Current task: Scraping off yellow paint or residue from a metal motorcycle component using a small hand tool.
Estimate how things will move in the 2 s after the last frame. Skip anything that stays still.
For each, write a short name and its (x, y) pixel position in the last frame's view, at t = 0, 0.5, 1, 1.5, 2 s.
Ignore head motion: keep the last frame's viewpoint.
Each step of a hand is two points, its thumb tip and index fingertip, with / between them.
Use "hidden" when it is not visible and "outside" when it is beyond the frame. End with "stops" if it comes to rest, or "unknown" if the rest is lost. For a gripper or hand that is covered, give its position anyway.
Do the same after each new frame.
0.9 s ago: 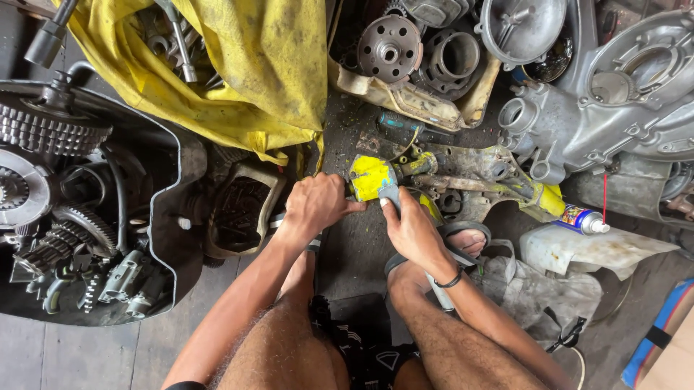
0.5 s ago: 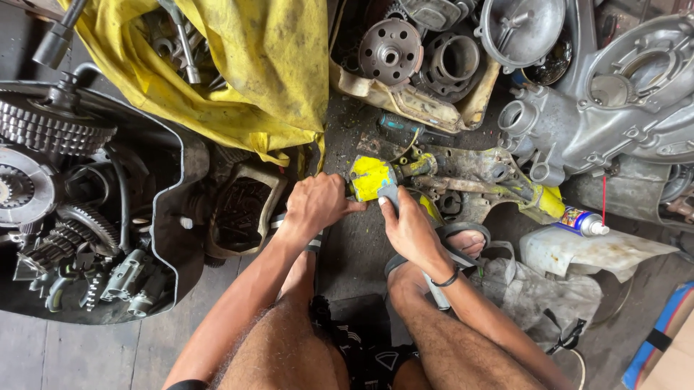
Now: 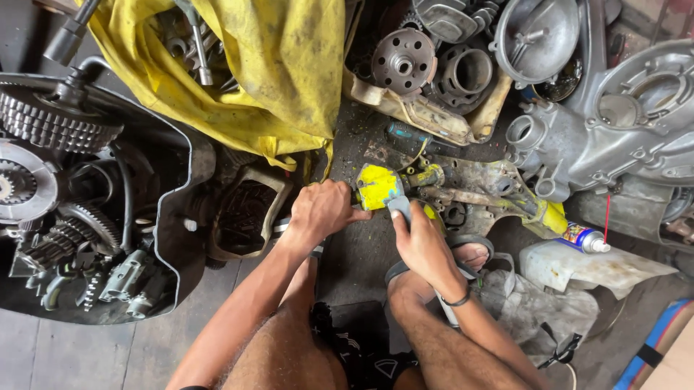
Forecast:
right hand: (392, 213)/(402, 216) (390, 214)/(397, 219) (389, 212)/(397, 221) (396, 212)/(404, 214) (400, 219)/(413, 200)

